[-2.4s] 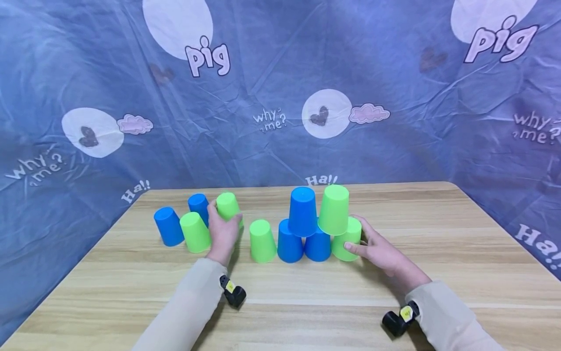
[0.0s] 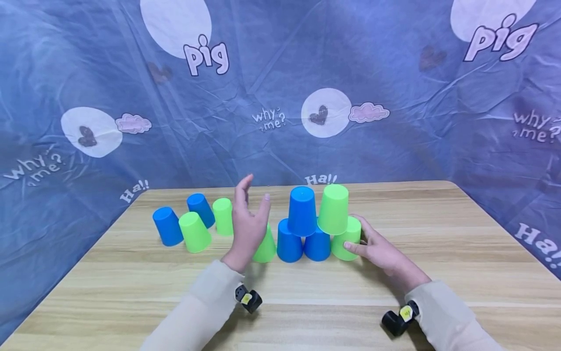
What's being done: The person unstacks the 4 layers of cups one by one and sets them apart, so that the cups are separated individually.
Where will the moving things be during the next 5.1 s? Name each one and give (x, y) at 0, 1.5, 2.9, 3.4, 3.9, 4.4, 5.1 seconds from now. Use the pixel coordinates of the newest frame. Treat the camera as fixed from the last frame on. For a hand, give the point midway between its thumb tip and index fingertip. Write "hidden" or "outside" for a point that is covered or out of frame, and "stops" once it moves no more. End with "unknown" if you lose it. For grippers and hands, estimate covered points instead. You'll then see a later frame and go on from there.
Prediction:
blue plastic cup: (302, 211) (303, 209) (296, 202) (285, 200) (265, 199) (237, 200) (181, 196)
left hand: (264, 185) (310, 205) (305, 198) (294, 195) (272, 194) (243, 195) (183, 188)

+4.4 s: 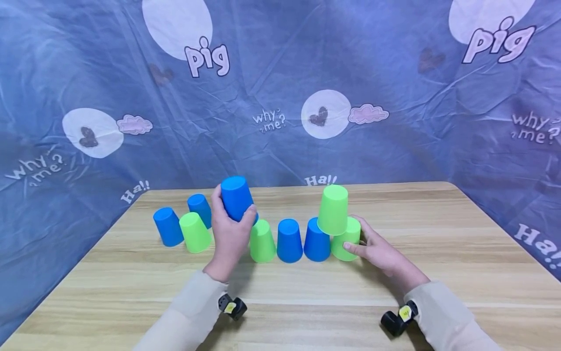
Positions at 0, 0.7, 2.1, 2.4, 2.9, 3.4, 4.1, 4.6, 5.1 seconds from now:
blue plastic cup: (238, 200) (179, 197) (121, 229) (129, 236) (136, 238) stops
left hand: (243, 195) (184, 188) (120, 227) (128, 234) (135, 238) (133, 210) (220, 193) (281, 208) (319, 210)

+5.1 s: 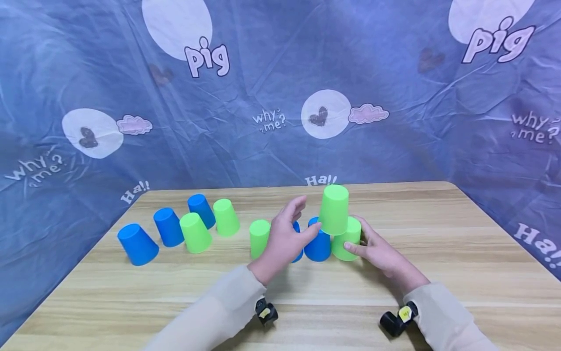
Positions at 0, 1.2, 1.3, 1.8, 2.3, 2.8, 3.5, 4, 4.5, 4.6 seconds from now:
green plastic cup: (334, 210) (334, 207) (333, 206) (326, 204) (304, 199) (279, 199) (228, 207) (203, 220) (174, 235) (171, 238)
left hand: (320, 209) (345, 202) (345, 202) (338, 200) (316, 194) (288, 193) (234, 202) (207, 215) (176, 229) (171, 232)

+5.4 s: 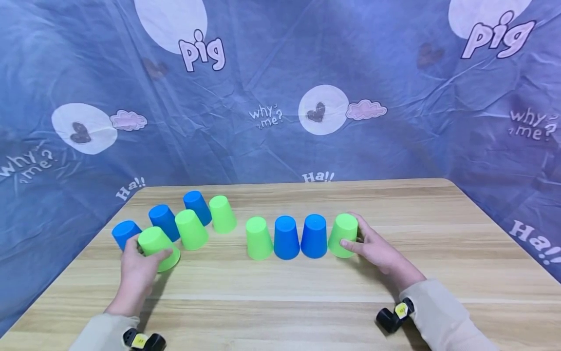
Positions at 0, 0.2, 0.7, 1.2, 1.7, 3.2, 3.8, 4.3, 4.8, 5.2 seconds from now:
green plastic cup: (259, 238) (259, 238) (259, 238) (259, 238) (259, 238) (254, 236) (224, 239) (206, 244) (195, 252) (194, 254)

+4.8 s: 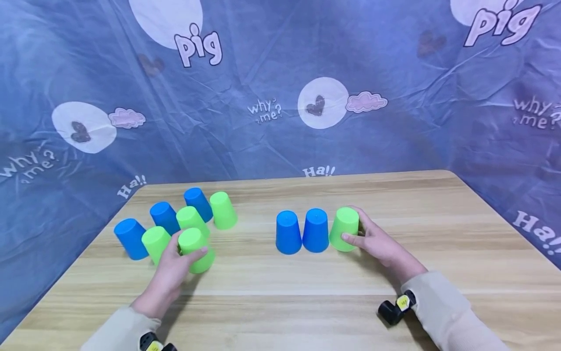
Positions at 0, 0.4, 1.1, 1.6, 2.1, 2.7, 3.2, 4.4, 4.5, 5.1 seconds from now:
blue plastic cup: (288, 232) (288, 232) (288, 232) (288, 232) (288, 232) (288, 231) (288, 232) (245, 216) (240, 217) (227, 223)
left hand: (199, 241) (197, 242) (221, 216) (270, 219) (286, 222) (294, 224) (295, 229) (250, 213) (245, 215) (228, 222)

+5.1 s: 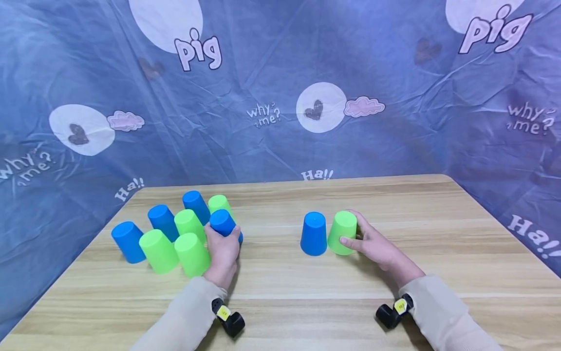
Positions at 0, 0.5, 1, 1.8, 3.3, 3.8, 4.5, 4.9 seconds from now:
blue plastic cup: (314, 233) (314, 233) (314, 233) (314, 233) (315, 231) (314, 230) (292, 221) (283, 218)
left hand: (226, 225) (224, 229) (241, 204) (311, 225) (325, 231) (323, 228) (299, 217) (291, 216)

